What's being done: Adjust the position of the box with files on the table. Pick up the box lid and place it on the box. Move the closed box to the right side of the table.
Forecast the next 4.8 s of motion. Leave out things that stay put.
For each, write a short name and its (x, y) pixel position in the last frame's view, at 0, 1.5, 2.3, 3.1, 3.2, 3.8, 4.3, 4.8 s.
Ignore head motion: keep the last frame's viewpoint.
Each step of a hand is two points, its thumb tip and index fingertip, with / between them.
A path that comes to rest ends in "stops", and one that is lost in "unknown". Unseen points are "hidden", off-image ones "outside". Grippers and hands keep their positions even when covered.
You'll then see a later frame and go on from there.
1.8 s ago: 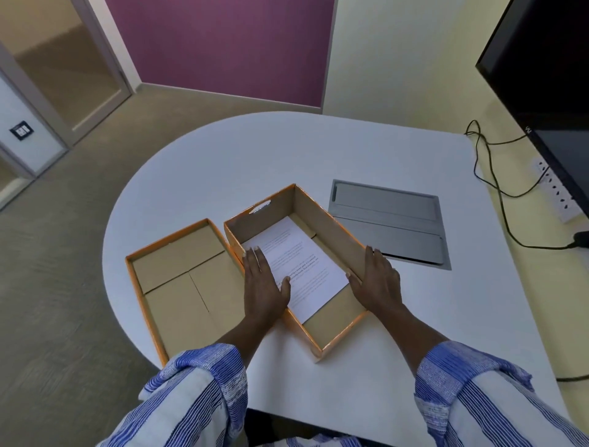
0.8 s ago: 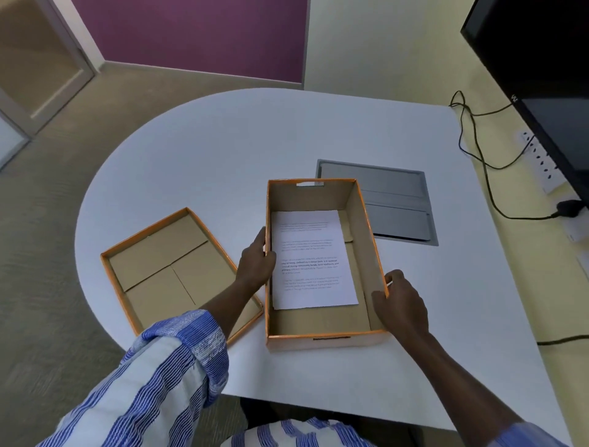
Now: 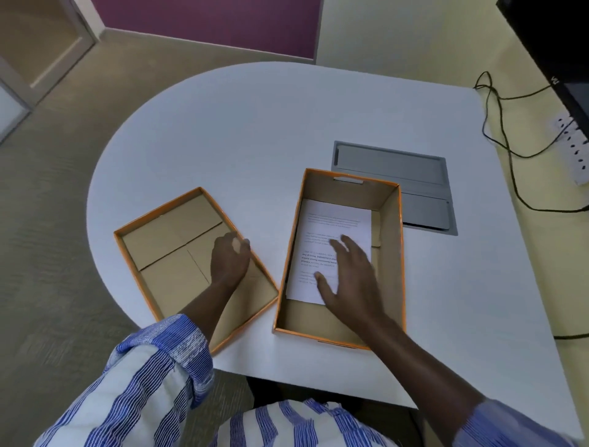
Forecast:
orange box lid: (195, 265) (193, 122) (384, 114) (360, 238) (359, 238) (364, 250) (361, 255) (358, 257)
left hand: (245, 241)/(235, 235) (109, 99)/(110, 99) (330, 28)/(305, 81) (321, 212)/(293, 216) (321, 215)/(293, 216) (314, 269)/(292, 278) (307, 298)/(286, 296) (313, 309)/(282, 296)
right hand: (319, 272)/(334, 243) (226, 89)/(233, 59) (432, 177)/(412, 179) (397, 238)/(410, 243) (395, 240)/(408, 243) (403, 260)/(415, 254) (392, 305)/(409, 276) (388, 316)/(405, 280)

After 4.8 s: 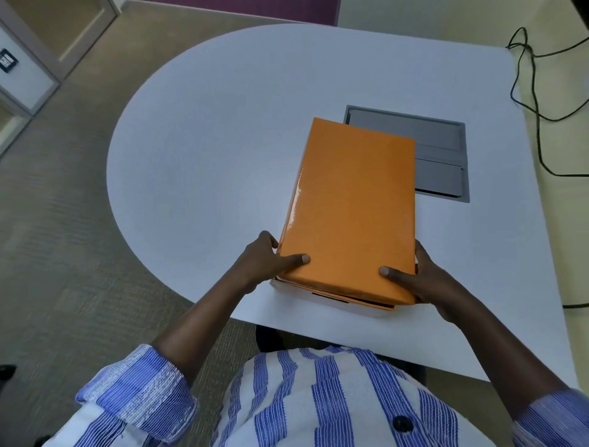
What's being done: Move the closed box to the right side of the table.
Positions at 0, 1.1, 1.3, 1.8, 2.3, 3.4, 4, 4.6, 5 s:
orange cardboard box with papers: (345, 230) (345, 230) (345, 230) (345, 230) (345, 230) (346, 225) (441, 245) (474, 264) (496, 269)
orange box lid: (354, 208) (351, 213) (352, 214) (352, 214) (351, 214) (348, 215) (444, 237) (478, 257) (499, 261)
left hand: (307, 256)/(281, 246) (307, 272)/(284, 259) (308, 273)/(286, 261) (308, 278)/(281, 259) (327, 245)/(287, 197) (310, 184)/(318, 203) (398, 206)/(401, 219) (428, 219)/(436, 227) (441, 218)/(449, 227)
right hand: (380, 265)/(403, 236) (375, 294)/(388, 286) (381, 296)/(394, 293) (374, 296)/(392, 285) (367, 238)/(402, 209) (397, 204)/(391, 219) (505, 226)/(491, 239) (526, 241)/(558, 238) (449, 255)/(469, 227)

